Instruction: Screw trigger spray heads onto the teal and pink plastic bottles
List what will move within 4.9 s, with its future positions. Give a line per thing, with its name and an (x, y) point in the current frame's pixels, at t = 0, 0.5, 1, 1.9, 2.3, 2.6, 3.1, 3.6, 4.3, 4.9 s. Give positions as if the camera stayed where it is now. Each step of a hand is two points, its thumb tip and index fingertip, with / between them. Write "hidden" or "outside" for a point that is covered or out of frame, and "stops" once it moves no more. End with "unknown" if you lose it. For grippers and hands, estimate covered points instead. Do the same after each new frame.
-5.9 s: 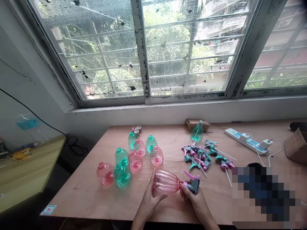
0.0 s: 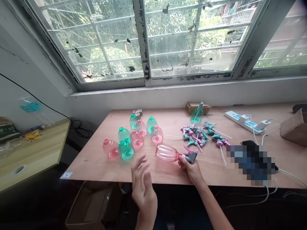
left hand: (147, 174)/(145, 164) (162, 160)/(159, 151) (163, 164)/(156, 148) (163, 164)/(155, 148) (164, 167)/(154, 147) (163, 165)/(154, 146) (164, 165)/(154, 146) (163, 166)/(154, 147) (162, 164)/(153, 147) (162, 164)/(153, 146)

